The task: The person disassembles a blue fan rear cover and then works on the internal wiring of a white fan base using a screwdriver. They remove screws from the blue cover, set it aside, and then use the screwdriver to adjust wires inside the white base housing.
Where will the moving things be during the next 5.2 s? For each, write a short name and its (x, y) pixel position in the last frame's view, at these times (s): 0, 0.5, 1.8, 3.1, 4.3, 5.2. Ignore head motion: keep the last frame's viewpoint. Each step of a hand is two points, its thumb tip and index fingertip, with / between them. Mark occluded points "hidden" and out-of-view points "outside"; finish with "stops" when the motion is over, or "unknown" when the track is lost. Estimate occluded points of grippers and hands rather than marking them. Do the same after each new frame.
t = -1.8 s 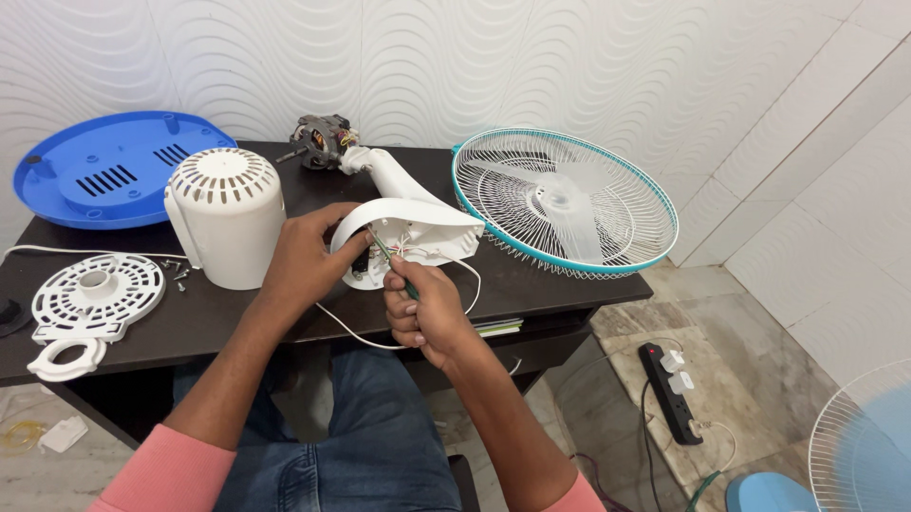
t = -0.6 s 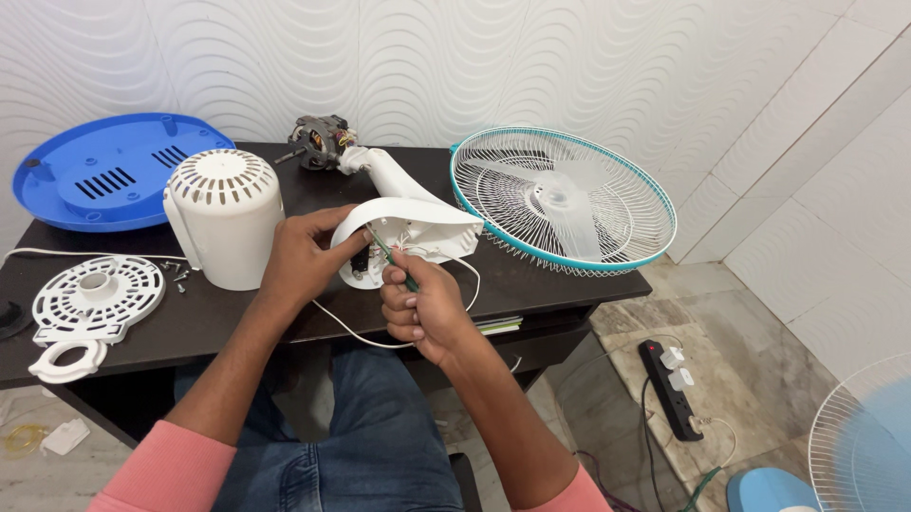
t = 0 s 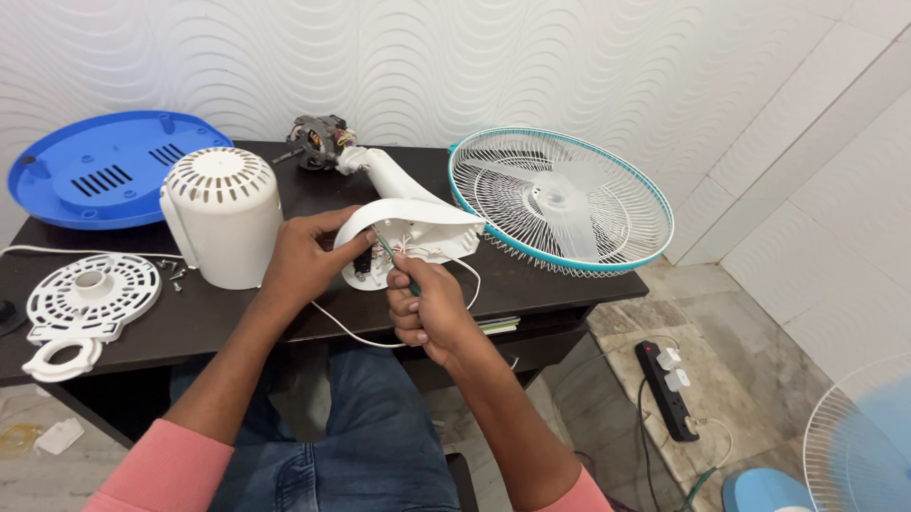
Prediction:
green-handled screwdriver: (397, 263) (399, 265) (378, 244) (394, 246) (387, 256) (396, 263)
right hand: (400, 254)/(407, 283) (400, 254)/(407, 284) (377, 264)/(386, 249) (393, 254)/(399, 244) (382, 261)/(385, 253) (381, 255)/(388, 260)

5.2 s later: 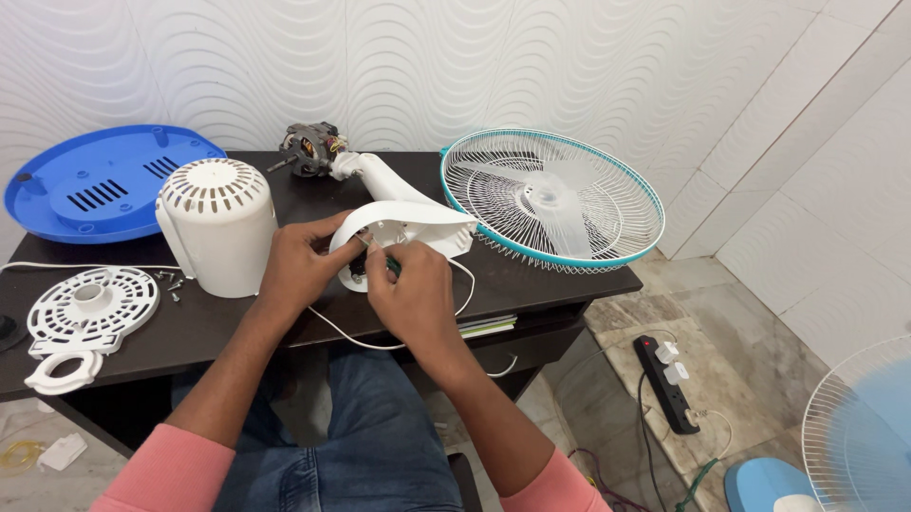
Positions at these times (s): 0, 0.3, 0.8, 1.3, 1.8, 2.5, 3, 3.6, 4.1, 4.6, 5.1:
green-handled screwdriver: (389, 262) (397, 260) (397, 262) (377, 246) (386, 251) (379, 257) (386, 272) (385, 264) (408, 258) (404, 248) (406, 236)
left hand: (362, 241)/(356, 215) (362, 242)/(357, 213) (365, 243)/(358, 215) (365, 241)/(358, 215) (363, 253)/(376, 220) (361, 249)/(364, 229) (361, 247)/(359, 236) (340, 242)/(352, 221) (340, 246)/(353, 221) (339, 242)/(356, 220) (341, 243)/(362, 220)
right hand: (373, 254)/(381, 259) (384, 251)/(391, 258) (384, 250)/(391, 260) (376, 264)/(373, 244) (373, 263)/(367, 246) (376, 266)/(379, 246) (372, 259)/(372, 257) (375, 263)/(380, 254) (408, 258)/(409, 254) (414, 251)/(413, 250) (416, 240)/(416, 239)

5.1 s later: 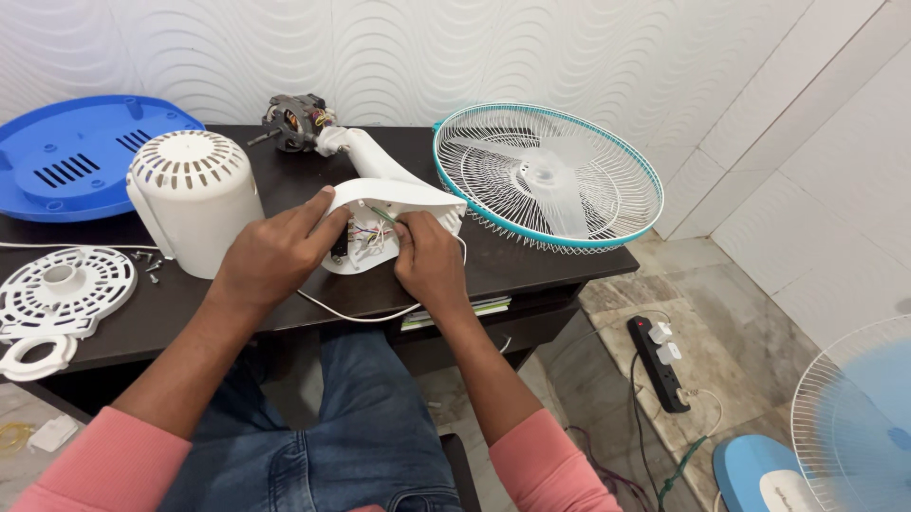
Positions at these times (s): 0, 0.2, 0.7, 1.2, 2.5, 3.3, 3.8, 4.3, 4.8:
green-handled screwdriver: (390, 219) (387, 215) (387, 215) (385, 212) (383, 212) (392, 234) (382, 253) (373, 257) (375, 258)
left hand: (321, 227)/(342, 202) (323, 228)/(347, 196) (327, 223)/(339, 202) (242, 255)/(238, 247) (243, 279)/(228, 253) (329, 263)/(330, 236) stops
right hand: (400, 223)/(401, 222) (399, 221)/(401, 221) (398, 221)/(400, 220) (397, 219)/(398, 217) (392, 218)/(394, 216) (395, 235)/(396, 237) (385, 256)/(386, 251) (377, 261)/(376, 255) (376, 265)/(377, 257)

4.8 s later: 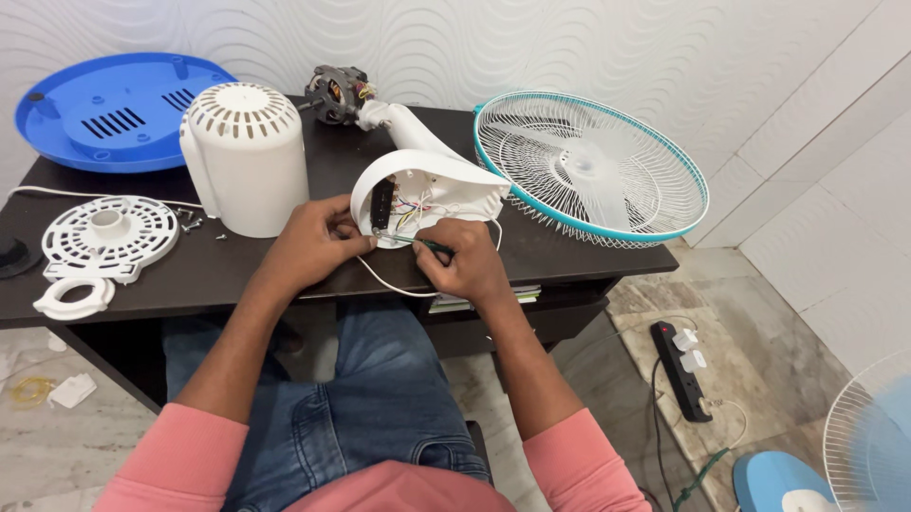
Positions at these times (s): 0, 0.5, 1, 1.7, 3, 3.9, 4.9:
green-handled screwdriver: (417, 242) (416, 241) (393, 248) (395, 256) (388, 251) (395, 256) (399, 255)
right hand: (418, 249)/(419, 241) (416, 247)/(414, 240) (399, 253)/(398, 250) (396, 260)/(394, 255) (392, 248)/(387, 262) (401, 255)/(393, 270) (393, 253)/(396, 241)

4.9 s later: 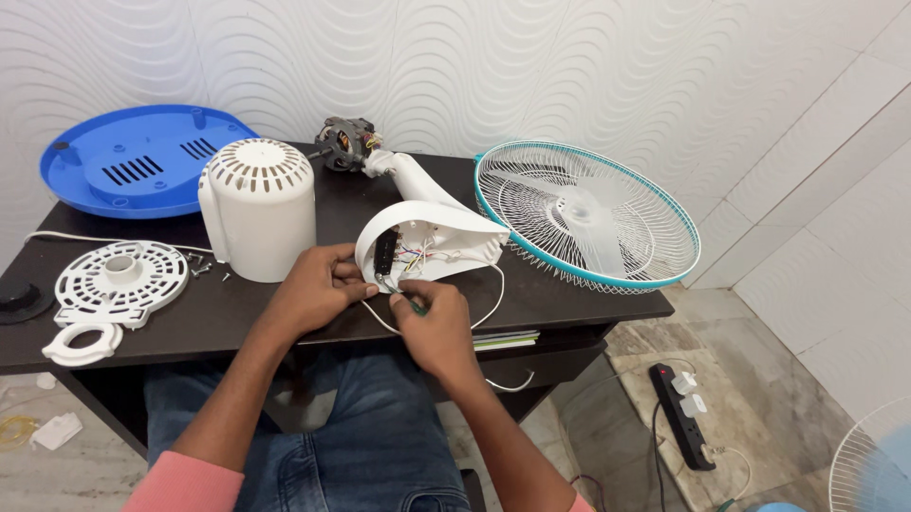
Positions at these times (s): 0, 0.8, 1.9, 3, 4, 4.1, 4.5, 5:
right hand: (398, 291)/(400, 279) (393, 323)/(390, 284) (393, 311)/(396, 301) (393, 296)/(385, 300) (400, 305)/(389, 295) (401, 304)/(390, 293) (398, 301)/(388, 294) (394, 310)/(387, 288)

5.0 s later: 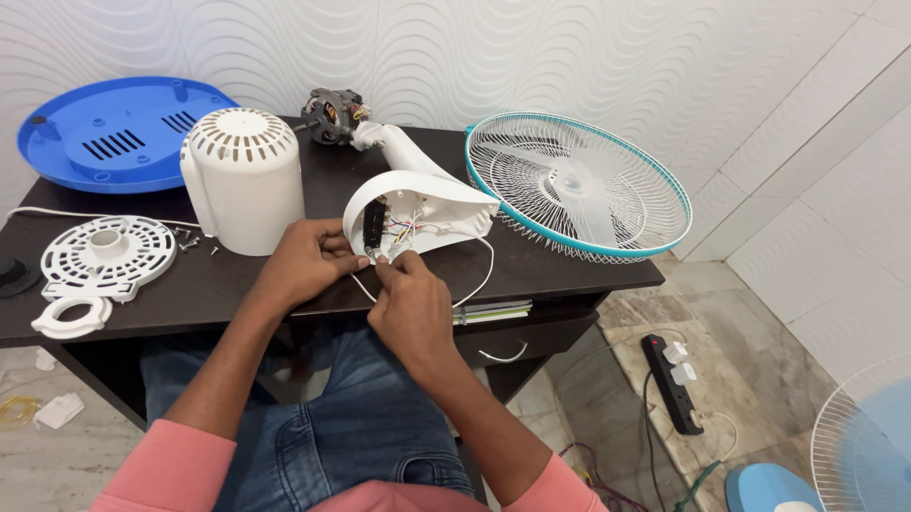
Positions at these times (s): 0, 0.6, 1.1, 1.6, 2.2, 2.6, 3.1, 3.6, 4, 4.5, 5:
green-handled screwdriver: (379, 259) (393, 276) (387, 278) (392, 277) (375, 270) (385, 276) (386, 276) (385, 273) (386, 274) (375, 266) (382, 270)
left hand: (365, 263)/(367, 241) (376, 281)/(381, 261) (370, 270)/(372, 248) (344, 265)/(374, 220) (350, 269)/(376, 219) (340, 246)/(336, 246) (341, 248)/(327, 235) stops
right hand: (385, 285)/(377, 263) (385, 274)/(389, 265) (391, 275)/(386, 291) (388, 276)/(387, 291) (376, 277)/(385, 291) (385, 275)/(388, 290) (389, 272)/(387, 290) (390, 271)/(388, 288) (390, 271)/(389, 289) (378, 283)/(381, 273) (383, 281)/(385, 277)

